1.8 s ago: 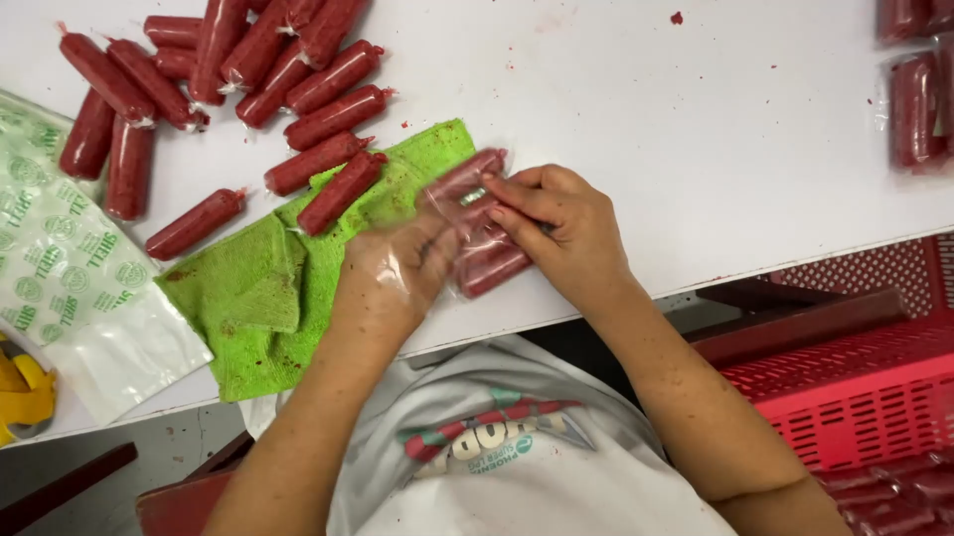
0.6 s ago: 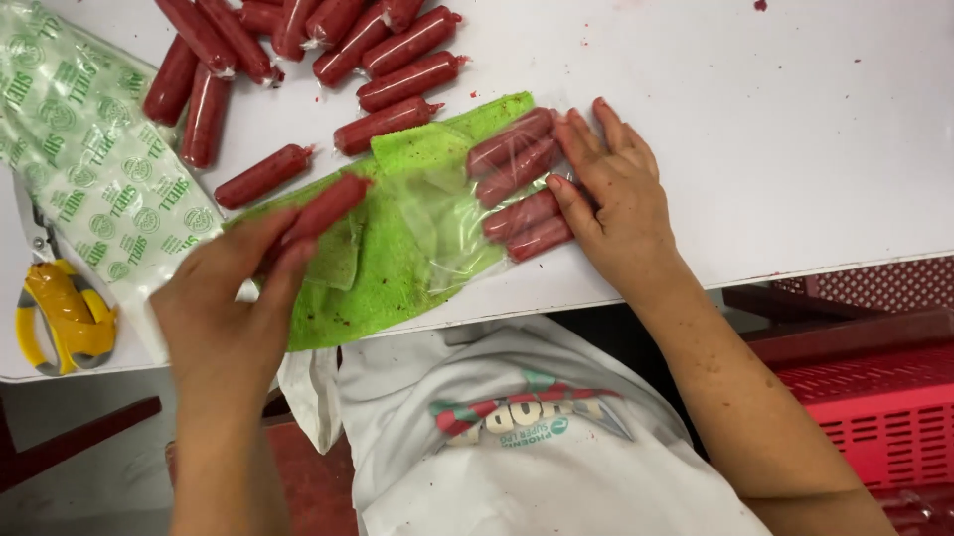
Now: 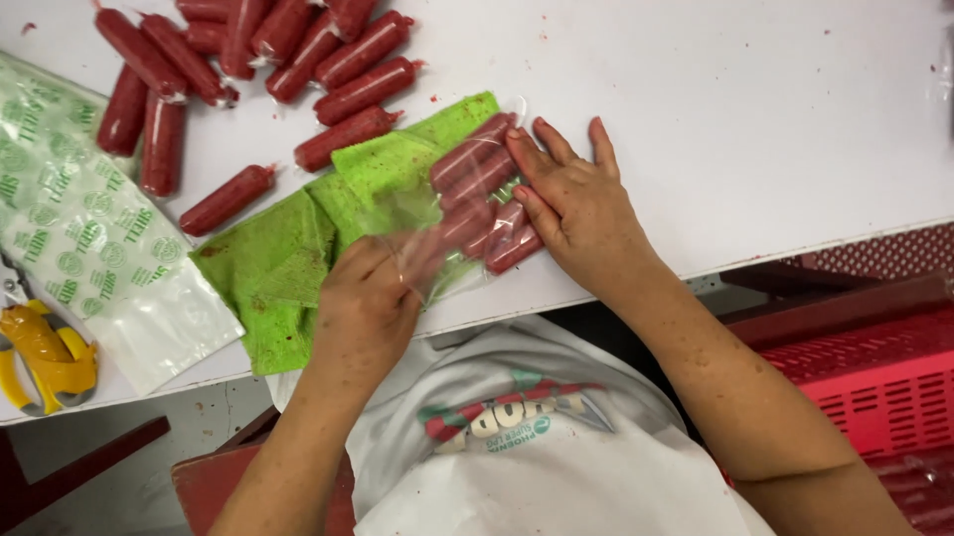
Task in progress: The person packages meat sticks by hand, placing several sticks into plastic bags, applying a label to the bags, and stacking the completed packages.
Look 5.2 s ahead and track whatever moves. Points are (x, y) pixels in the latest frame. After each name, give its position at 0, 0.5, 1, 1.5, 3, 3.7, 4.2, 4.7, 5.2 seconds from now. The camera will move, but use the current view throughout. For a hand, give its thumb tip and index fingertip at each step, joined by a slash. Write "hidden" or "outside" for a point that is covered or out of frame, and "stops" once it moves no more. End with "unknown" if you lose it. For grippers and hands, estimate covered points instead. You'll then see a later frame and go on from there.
clear plastic bag of meat sticks: (474, 201) (498, 189) (521, 157) (490, 156) (522, 184) (520, 165) (547, 180) (532, 198) (555, 198)
red meat stick: (450, 234) (480, 201) hidden hidden hidden hidden hidden hidden hidden
mint green paper label: hidden hidden hidden hidden hidden hidden (543, 183) (323, 183) (456, 228)
left hand: (436, 261)/(439, 232) (403, 257)/(415, 254) (460, 237)/(396, 211) (446, 271)/(445, 267) unknown
right hand: (522, 193)/(511, 140) (560, 142)/(525, 68) (530, 304)/(573, 130) (458, 187)/(440, 180) (540, 211)/(527, 155) (543, 188)/(518, 166) (568, 183)/(592, 64) (550, 283)/(567, 124) (570, 281)/(574, 112)

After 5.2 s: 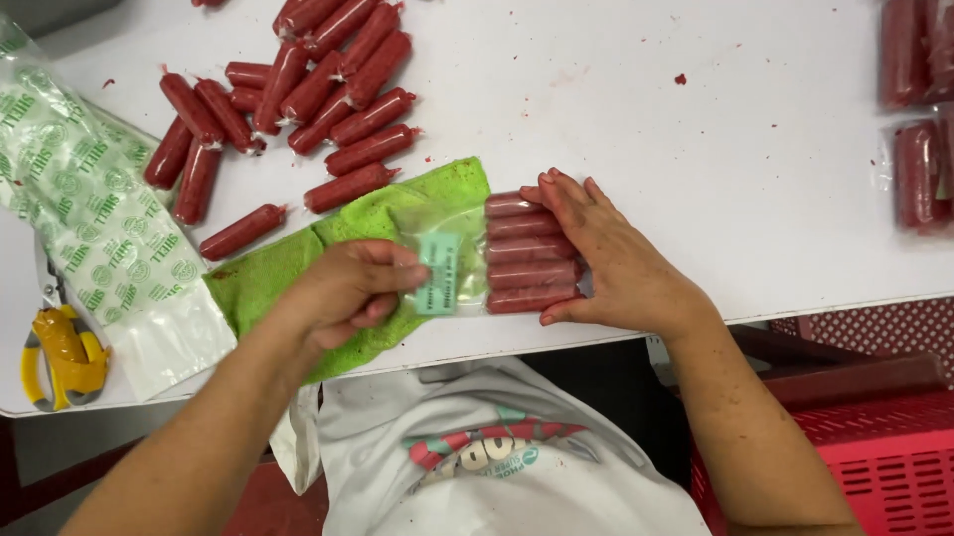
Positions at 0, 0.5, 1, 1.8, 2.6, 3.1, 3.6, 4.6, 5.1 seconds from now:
clear plastic bag of meat sticks: (519, 253) (532, 252) (526, 263) (544, 239) outside outside outside outside outside
mint green paper label: (437, 272) (521, 246) (539, 256) hidden outside hidden hidden outside outside
clear plastic bag: hidden hidden hidden hidden hidden hidden hidden (508, 188) (569, 179)
left hand: (419, 269)/(414, 258) (508, 249)/(503, 244) (446, 306)/(440, 305) (497, 301)/(526, 260) (430, 258)/(433, 213) (431, 257)/(449, 225) (163, 329)/(155, 313) (455, 251)/(438, 238) (382, 155)/(391, 117)
right hand: (535, 329)/(539, 182) (534, 318)/(516, 206) (461, 217)/(454, 198) (557, 224)/(587, 122) outside outside unknown

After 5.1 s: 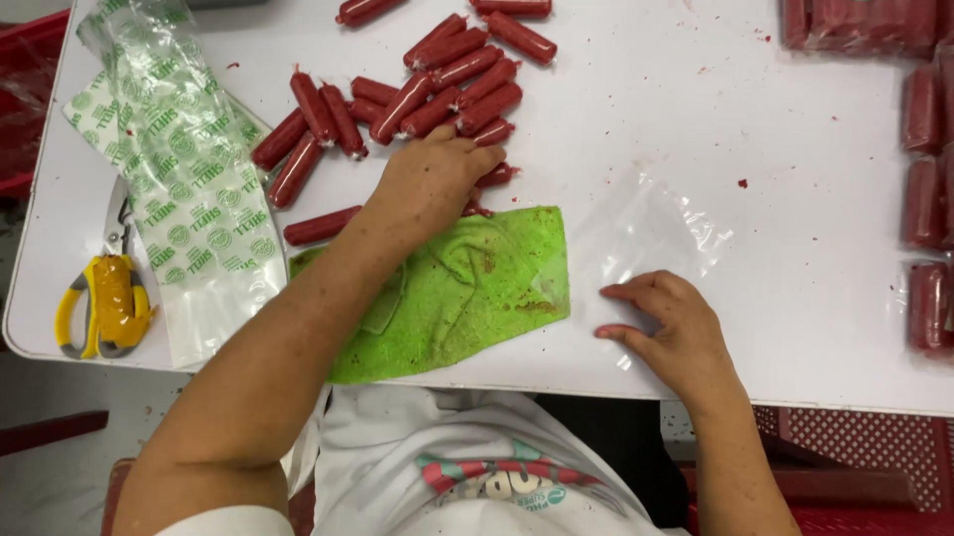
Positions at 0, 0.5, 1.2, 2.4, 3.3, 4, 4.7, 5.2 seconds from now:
clear plastic bag: (648, 246) (657, 231) (656, 232) (635, 228) (601, 235) (586, 275) (503, 280) (474, 275)
red meat stick: (480, 176) (480, 295) (480, 295) (503, 288) hidden hidden hidden hidden
red meat stick: (474, 152) (474, 152) (474, 152) (485, 261) hidden hidden hidden hidden
left hand: (475, 188)/(494, 157) (428, 275)/(434, 233) (439, 226)/(447, 189) (505, 307)/(509, 271) (529, 371)/(551, 311) (494, 378)/(525, 314) (473, 379)/(474, 240) (469, 304)/(467, 234)
right hand: (595, 326)/(603, 292) (616, 315)/(615, 287) (630, 298)/(609, 283) (611, 306)/(596, 293) (581, 340)/(565, 274) (576, 376)/(513, 310) (504, 347)/(455, 286) (445, 366)/(400, 348)

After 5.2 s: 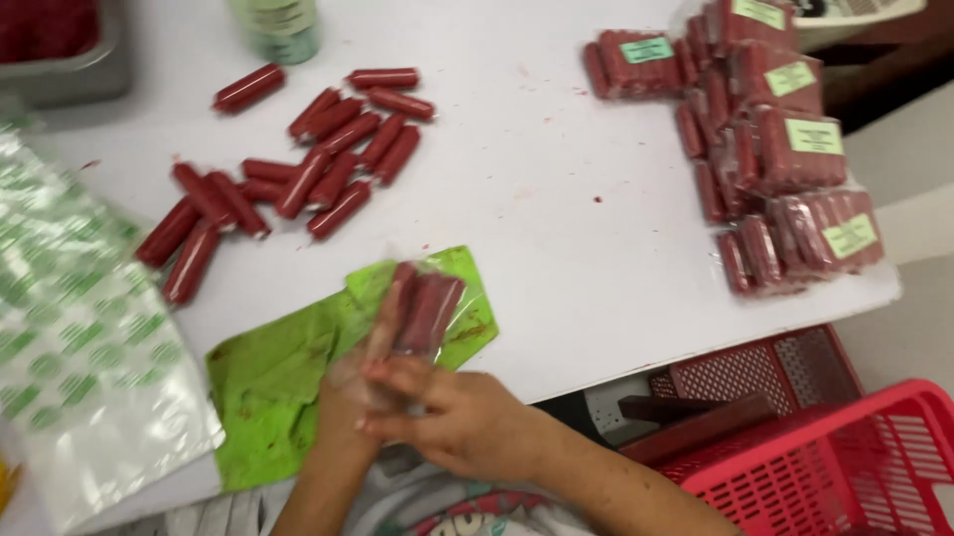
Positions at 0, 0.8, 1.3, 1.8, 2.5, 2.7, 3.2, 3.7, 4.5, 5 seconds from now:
clear plastic bag: (413, 325) (402, 330) (378, 333) (385, 354) (396, 329) (402, 318) (426, 292) (432, 284) (435, 312) (461, 307)
red meat stick: (338, 210) (338, 210) (329, 216) (328, 317) (386, 348) (400, 323) hidden hidden hidden hidden
left hand: (412, 354)/(398, 289) (431, 375)/(409, 325) (395, 407)/(412, 354) unknown
right hand: (411, 414)/(367, 408) (438, 332)/(424, 313) (370, 218)/(337, 192) (385, 283)/(362, 263) (447, 306)/(404, 258) (469, 284)/(428, 238) (450, 243)/(402, 214) (407, 365)/(377, 320) (461, 365)/(434, 333) (473, 408)/(469, 403)

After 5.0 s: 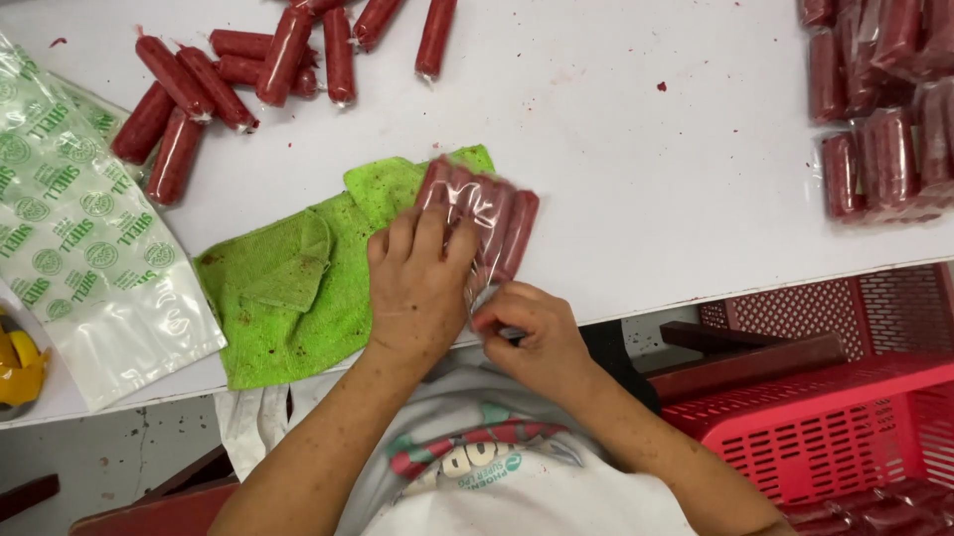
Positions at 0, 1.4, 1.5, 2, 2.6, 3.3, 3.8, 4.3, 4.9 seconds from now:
clear plastic bag: (474, 226) (456, 260) (456, 260) (456, 260) (456, 260) (457, 242) (474, 248) stops
pale green paper label: hidden hidden hidden outside outside (296, 136) (417, 270) (225, 205) (338, 265)
left hand: (482, 246)/(468, 230) outside outside outside outside (265, 134)/(266, 137) (401, 282)/(399, 282) (217, 220)/(206, 226) (406, 313)/(402, 306)

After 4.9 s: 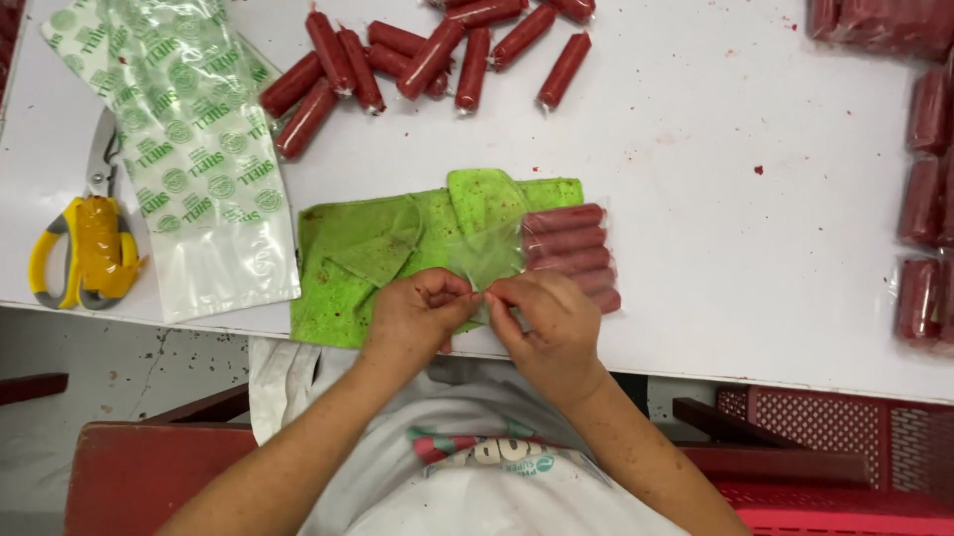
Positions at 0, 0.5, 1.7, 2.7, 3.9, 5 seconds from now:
clear plastic bag: (552, 261) (536, 278) (538, 280) (597, 280) (669, 167) hidden
pale green paper label: (436, 246) (484, 300) (557, 278) hidden (665, 168) hidden
left hand: (475, 308)/(472, 300) (472, 305)/(468, 300) (492, 373)/(488, 338) (553, 285)/(572, 272) (533, 253)/(542, 193) (293, 246)/(290, 230)
right hand: (488, 296)/(490, 289) (555, 293)/(556, 227) (507, 227)/(488, 209) (635, 303)/(635, 269) (724, 160)/(848, 74) unknown

